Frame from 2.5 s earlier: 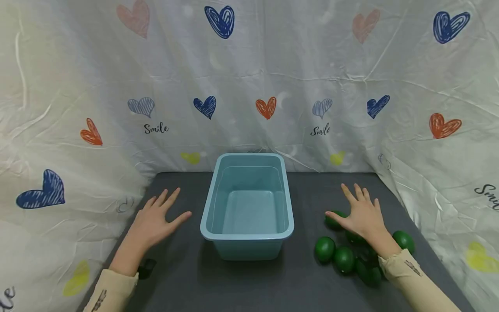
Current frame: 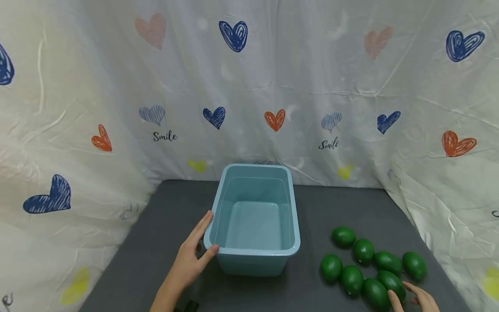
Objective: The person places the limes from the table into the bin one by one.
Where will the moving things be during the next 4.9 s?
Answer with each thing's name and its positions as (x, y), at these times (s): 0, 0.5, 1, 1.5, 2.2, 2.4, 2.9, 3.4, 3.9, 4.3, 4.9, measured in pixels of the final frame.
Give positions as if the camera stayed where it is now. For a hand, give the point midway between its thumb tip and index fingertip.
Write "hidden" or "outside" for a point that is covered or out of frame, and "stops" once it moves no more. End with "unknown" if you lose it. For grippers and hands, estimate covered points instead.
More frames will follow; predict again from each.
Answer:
green lime: (391, 285) (391, 285) (389, 283) (392, 283) (397, 268) (397, 262) (383, 248) (365, 240) (341, 233) (323, 227) (312, 217)
right hand: (381, 280) (382, 279) (376, 277) (379, 277) (385, 265) (383, 259) (368, 245) (352, 236) (328, 231) (310, 226) (300, 216)

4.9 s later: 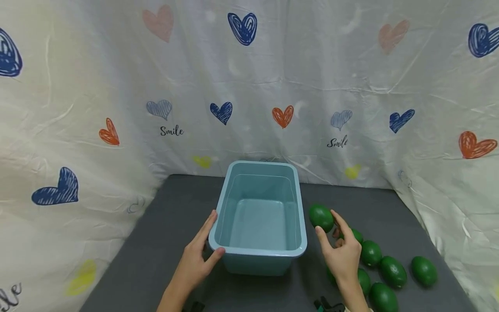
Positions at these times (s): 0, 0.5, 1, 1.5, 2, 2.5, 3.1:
green lime: (321, 218) (313, 216) (300, 209) (294, 213) (258, 239) stops
right hand: (307, 216) (299, 214) (288, 208) (279, 211) (283, 210) (292, 215) (317, 227)

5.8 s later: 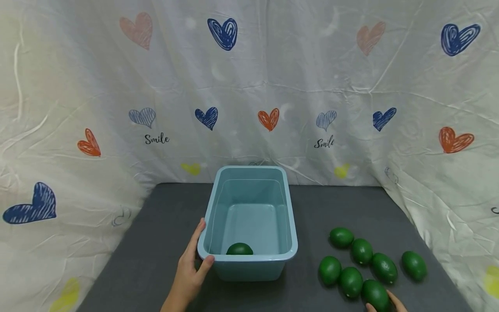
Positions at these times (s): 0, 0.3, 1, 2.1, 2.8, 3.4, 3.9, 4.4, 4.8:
green lime: (376, 296) (376, 295) (376, 288) (349, 260) (323, 239) (312, 232) (298, 225) (287, 223) (285, 225)
right hand: (364, 293) (362, 290) (362, 284) (335, 256) (308, 237) (296, 229) (284, 224) (274, 221) (272, 222)

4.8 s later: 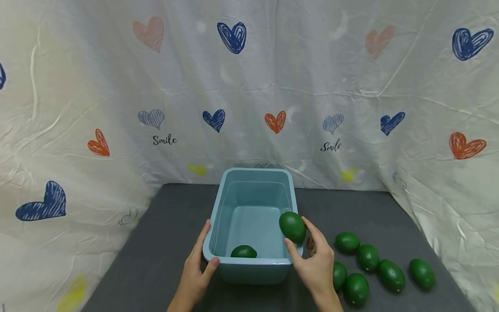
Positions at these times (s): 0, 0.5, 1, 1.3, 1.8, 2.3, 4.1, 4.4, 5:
green lime: (292, 228) (258, 224) stops
green lime: (356, 289) (356, 289) (356, 289) (356, 289) (356, 289) (356, 289) (358, 290) (361, 290) (360, 275)
right hand: (278, 225) (276, 225) (284, 225) (298, 226) (321, 235) (338, 251) (345, 284) (346, 285) (346, 271)

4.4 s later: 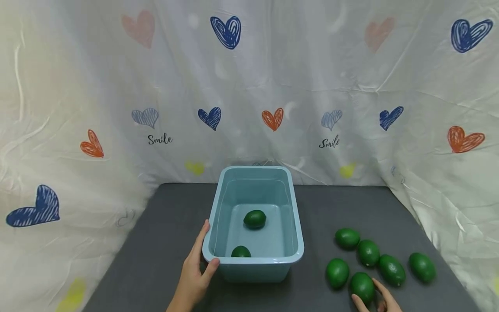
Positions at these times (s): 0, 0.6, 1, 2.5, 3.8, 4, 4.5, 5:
green lime: (362, 288) (360, 272) (353, 264) (330, 238) (305, 224) (299, 221) (288, 224) (272, 255)
right hand: (346, 281) (346, 268) (338, 258) (314, 233) (289, 221) (282, 219) (273, 220) (278, 219)

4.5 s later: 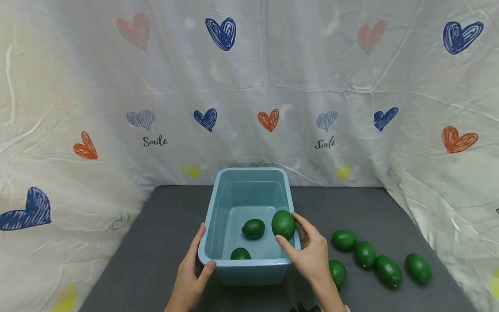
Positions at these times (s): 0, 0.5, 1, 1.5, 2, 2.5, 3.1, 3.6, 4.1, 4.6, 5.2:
green lime: (283, 225) (267, 256) stops
right hand: (269, 222) (274, 220) (289, 228) (321, 235) (336, 248) (332, 264) (323, 273) (320, 273) (318, 275) (319, 274) (322, 271)

